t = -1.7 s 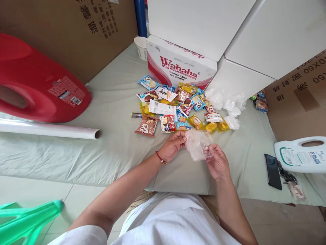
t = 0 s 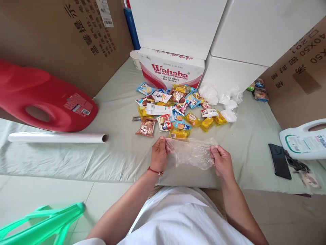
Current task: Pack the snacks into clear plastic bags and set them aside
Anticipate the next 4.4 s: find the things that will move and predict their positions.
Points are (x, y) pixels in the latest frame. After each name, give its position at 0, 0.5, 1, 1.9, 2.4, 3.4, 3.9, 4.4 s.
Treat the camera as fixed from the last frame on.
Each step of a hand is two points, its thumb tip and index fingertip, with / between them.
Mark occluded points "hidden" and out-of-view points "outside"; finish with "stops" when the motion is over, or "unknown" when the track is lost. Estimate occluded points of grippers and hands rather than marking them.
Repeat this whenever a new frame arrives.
clear plastic bag: (193, 153) (192, 158) (202, 159) (191, 160) (190, 159) (185, 157) (186, 158) (195, 163)
left hand: (164, 135)/(169, 143) (169, 142)/(171, 148) (201, 188)/(201, 176) (184, 153)/(183, 160) (181, 151)/(176, 157) (152, 157)/(145, 158) (175, 163)/(185, 153) (172, 161)/(177, 153)
right hand: (212, 145)/(210, 151) (218, 147)/(218, 146) (197, 154)/(196, 159) (193, 163)/(191, 165) (204, 157)/(201, 159) (223, 158)/(221, 159) (202, 161)/(194, 160) (222, 203)/(213, 197)

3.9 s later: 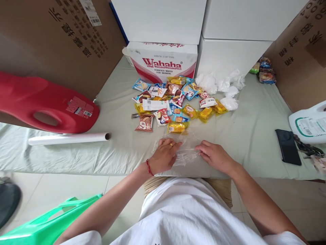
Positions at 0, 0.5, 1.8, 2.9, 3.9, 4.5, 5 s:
clear plastic bag: (184, 150) (193, 155) (196, 155) (180, 151) stops
yellow wrapped cake: (178, 127) (178, 127) (178, 127) (178, 128) (188, 112) stops
left hand: (174, 156)/(184, 145) (172, 154)/(176, 146) (184, 147)/(187, 146) (182, 147)/(181, 137) (169, 139)/(169, 128) (167, 140)/(170, 138) (167, 138)/(167, 128)
right hand: (200, 152)/(193, 151) (222, 191)/(213, 186) (205, 126)/(205, 127) (176, 129)/(178, 127) (183, 142)/(177, 135) (174, 153)/(168, 149) (205, 97)/(206, 97)

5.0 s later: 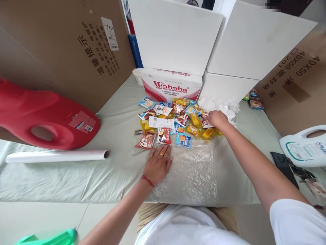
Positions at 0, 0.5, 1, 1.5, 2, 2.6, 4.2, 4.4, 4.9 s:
yellow snack packet with black stripe: hidden hidden (197, 106) (198, 108) (193, 127) (184, 163) stops
right hand: (207, 118)/(208, 118) (193, 119)/(191, 118) (197, 111)/(201, 107) (200, 113)/(200, 108) unknown

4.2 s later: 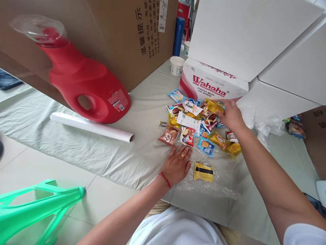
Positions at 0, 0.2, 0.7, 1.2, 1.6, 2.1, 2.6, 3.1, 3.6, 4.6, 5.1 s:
red and white snack packet: (187, 136) (187, 136) (187, 136) (187, 136) (187, 136) (200, 124) (203, 128) stops

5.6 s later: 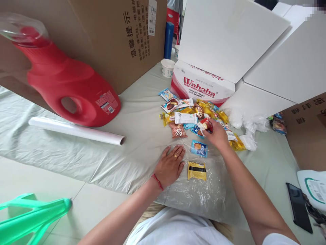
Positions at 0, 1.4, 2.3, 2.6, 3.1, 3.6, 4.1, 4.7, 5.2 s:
clear plastic bag: (198, 182) (198, 182) (198, 182) (198, 182) (198, 182) (194, 179) (198, 168) stops
light blue snack packet: hidden (196, 129) (213, 149) (198, 168) (198, 172) (198, 172) (198, 172) (202, 170) (201, 170)
red and white snack packet: (205, 126) (203, 112) stops
left hand: (184, 162)/(187, 151) (185, 162)/(187, 151) (184, 162)/(187, 151) (185, 162)/(187, 151) (176, 156)/(181, 150) (164, 203)/(173, 197) (175, 158)/(173, 158) (199, 182)/(209, 177) (198, 175)/(203, 172)
right hand: (203, 129)/(208, 119) (196, 134)/(198, 128) (215, 146)/(212, 143) (201, 163)/(197, 160) (217, 211)/(215, 198) (224, 215)/(216, 212) (225, 174)/(222, 177) (211, 153)/(210, 148) (207, 160)/(206, 161)

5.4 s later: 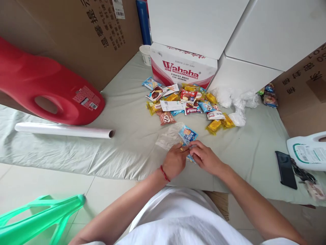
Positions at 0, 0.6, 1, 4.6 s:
clear plastic bag: (178, 143) (185, 148) (188, 149) hidden
light blue snack packet: (190, 155) (188, 150) (187, 148) hidden
left hand: (185, 153)/(192, 153) (177, 147)/(177, 142) (177, 138)/(163, 129) unknown
right hand: (194, 153)/(190, 156) (185, 161)/(179, 161) (183, 166)/(176, 158) (254, 112)/(255, 115)

